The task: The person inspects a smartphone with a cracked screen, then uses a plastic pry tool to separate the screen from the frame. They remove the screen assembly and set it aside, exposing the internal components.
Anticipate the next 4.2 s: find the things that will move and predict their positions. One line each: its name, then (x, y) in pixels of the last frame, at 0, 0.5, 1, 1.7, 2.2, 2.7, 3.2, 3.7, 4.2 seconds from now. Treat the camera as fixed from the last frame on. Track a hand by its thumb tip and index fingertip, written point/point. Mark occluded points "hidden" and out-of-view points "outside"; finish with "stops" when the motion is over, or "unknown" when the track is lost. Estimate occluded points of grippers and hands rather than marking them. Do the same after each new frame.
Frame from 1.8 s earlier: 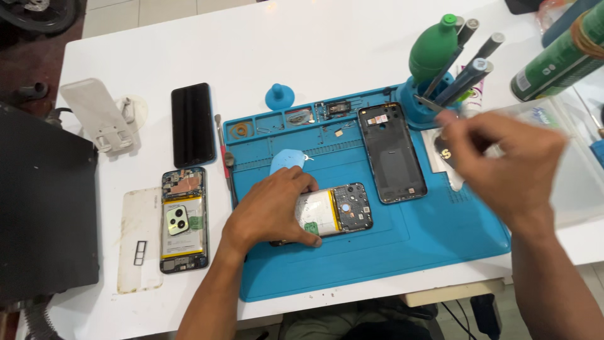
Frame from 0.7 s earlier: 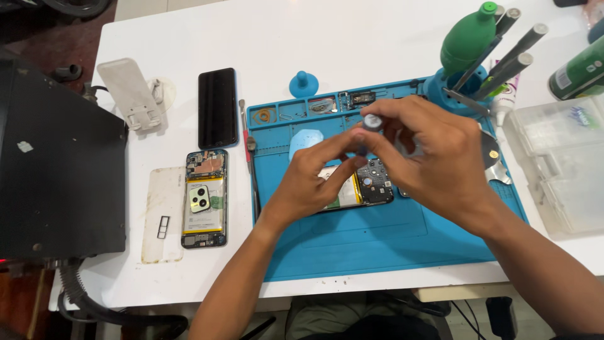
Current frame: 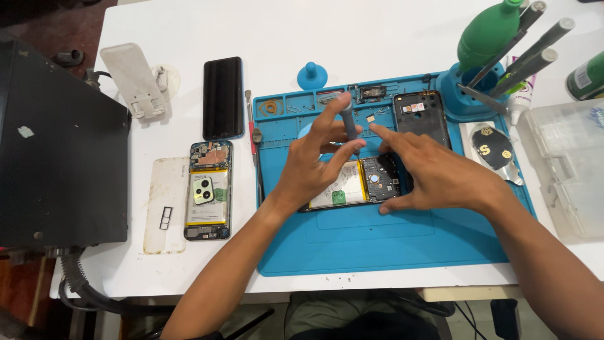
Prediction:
grey-blue precision screwdriver: (350, 125) (353, 131) (352, 133) (354, 141) (351, 129) (353, 124) (354, 127) (372, 137) (366, 144)
left hand: (359, 151)/(343, 97) (362, 154)/(353, 106) (361, 156)/(355, 110) (353, 140)/(357, 124) (360, 147)/(353, 112) (365, 144)/(341, 98) (364, 147)/(348, 99) (377, 156)/(380, 115) (380, 155)/(371, 113)
right hand: (380, 212)/(369, 119) (370, 215)/(364, 130) (372, 217)/(365, 131) (370, 218)/(360, 135) (371, 218)/(361, 136) (375, 166)/(378, 157) (423, 132)/(423, 125) (416, 141)/(412, 130) (435, 137)/(437, 123)

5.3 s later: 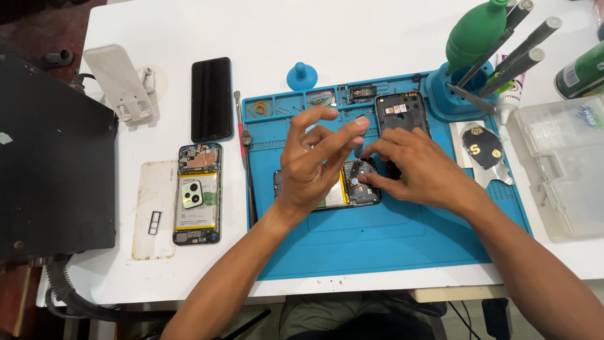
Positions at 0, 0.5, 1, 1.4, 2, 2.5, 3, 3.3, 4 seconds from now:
grey-blue precision screwdriver: (359, 144) (339, 125) (353, 131) (367, 138) (364, 134) (364, 143) (363, 145) (362, 136) (346, 128)
left hand: (360, 145)/(363, 123) (352, 142)/(326, 97) (361, 148)/(349, 104) (372, 155)/(375, 112) (370, 156)/(361, 115) (361, 139)/(365, 121) (360, 140)/(366, 122) (368, 155)/(358, 111) (356, 151)/(336, 101)
right hand: (365, 182)/(372, 159) (370, 164)/(371, 154) (402, 147)/(396, 134) (382, 190)/(376, 149) (376, 216)/(371, 154) (375, 218)/(370, 155) (374, 216)/(369, 156) (373, 184)/(372, 157) (403, 144)/(402, 133)

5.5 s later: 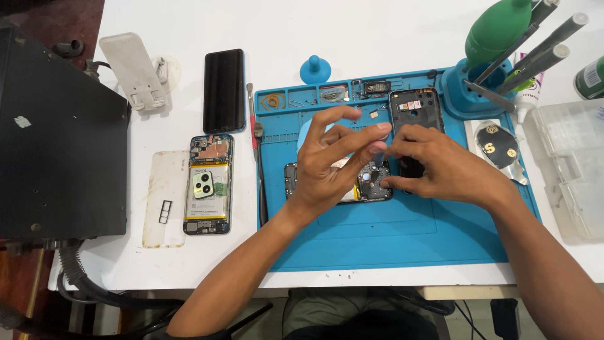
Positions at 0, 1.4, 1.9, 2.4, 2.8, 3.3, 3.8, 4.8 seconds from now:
grey-blue precision screwdriver: (378, 153) (358, 134) (370, 155) (367, 158) (364, 157) (361, 160) (351, 133) (369, 169)
left hand: (381, 150)/(386, 130) (366, 157)/(358, 102) (369, 177)/(382, 129) (381, 178)/(382, 129) (365, 155)/(373, 134) (366, 156)/(370, 134) (364, 156)/(339, 98) (375, 197)/(383, 148)
right hand: (386, 186)/(380, 156) (420, 139)/(423, 133) (423, 129)/(425, 119) (400, 145)/(399, 130) (388, 162)/(387, 150) (388, 171)/(384, 160) (372, 194)/(370, 170) (379, 206)/(373, 158)

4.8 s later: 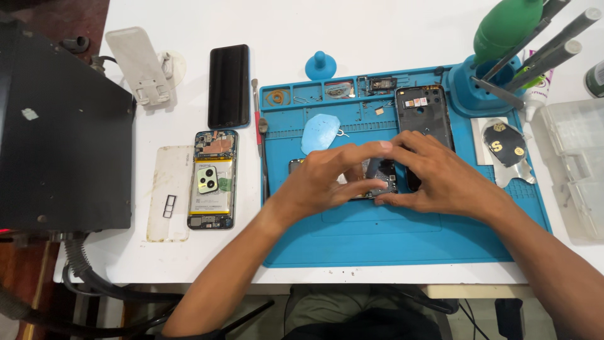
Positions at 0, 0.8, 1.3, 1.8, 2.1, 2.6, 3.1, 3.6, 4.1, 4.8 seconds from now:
grey-blue precision screwdriver: (374, 168) (369, 173) (368, 143) (370, 152) (375, 163) (376, 175) (366, 167) (370, 167) (362, 137) (386, 142)
left hand: (379, 197)/(389, 147) (374, 172)/(380, 152) (375, 174)/(364, 111) (374, 180)/(375, 120) (373, 187)/(385, 137) (375, 195)/(391, 154) (370, 167)/(377, 148) (375, 168)/(381, 143) (371, 159)/(353, 105) (390, 163)/(389, 116)
right hand: (383, 206)/(377, 157) (380, 205)/(377, 160) (378, 208)/(374, 176) (413, 156)/(409, 144) (397, 192)/(390, 141) (381, 201)/(371, 143) (379, 197)/(373, 146) (376, 201)/(372, 169) (381, 187)/(377, 173) (395, 201)/(393, 136)

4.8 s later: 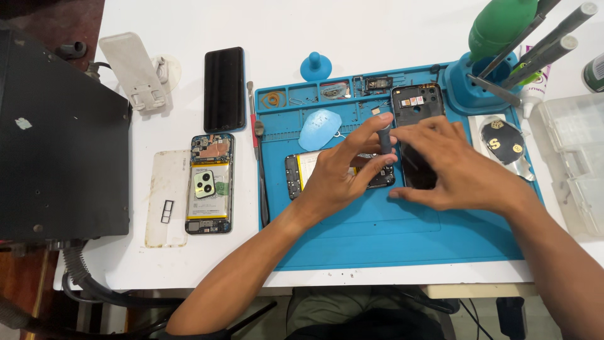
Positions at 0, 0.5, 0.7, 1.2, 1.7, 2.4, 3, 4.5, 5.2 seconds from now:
grey-blue precision screwdriver: (385, 142) (403, 151) (396, 152) (393, 153) (390, 152) (396, 157) (365, 127) (385, 146) (375, 129)
left hand: (390, 163)/(387, 115) (413, 169)/(419, 130) (399, 151)/(408, 128) (393, 148)/(401, 128) (390, 150)/(396, 129) (403, 171)/(404, 137) (378, 148)/(351, 99) (385, 145)/(389, 124) (385, 150)/(369, 98)
right hand: (395, 201)/(393, 135) (398, 193)/(395, 138) (391, 194)/(392, 135) (388, 197)/(388, 144) (389, 191)/(386, 163) (399, 179)/(399, 169) (396, 172)/(399, 164) (386, 196)/(383, 146) (387, 189)/(388, 157)

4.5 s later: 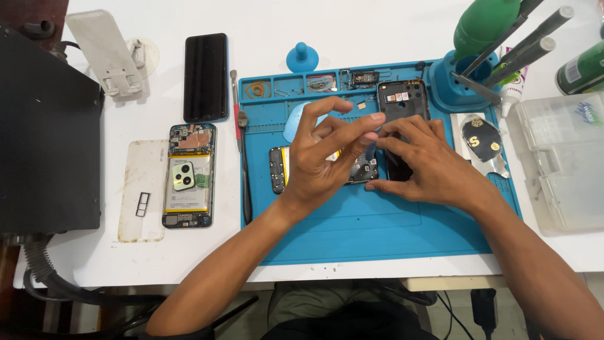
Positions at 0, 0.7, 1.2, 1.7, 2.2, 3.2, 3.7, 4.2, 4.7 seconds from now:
grey-blue precision screwdriver: (373, 142) (363, 124) (361, 120) (378, 125) (390, 122) (372, 110) (362, 107) (378, 128) (382, 148)
left hand: (372, 141)/(378, 120) (372, 146)/(358, 93) (369, 139)/(355, 88) (380, 147)/(385, 102) (398, 128)/(406, 101) (379, 134)/(375, 81) (371, 132)/(355, 69) (383, 156)/(385, 99) (387, 160)/(391, 132)
right hand: (371, 192)/(370, 142) (373, 185)/(374, 153) (397, 147)/(394, 123) (372, 193)/(378, 141) (371, 194)/(376, 138) (373, 191)/(380, 142) (397, 143)/(399, 134) (401, 149)/(391, 129) (378, 190)/(380, 149)

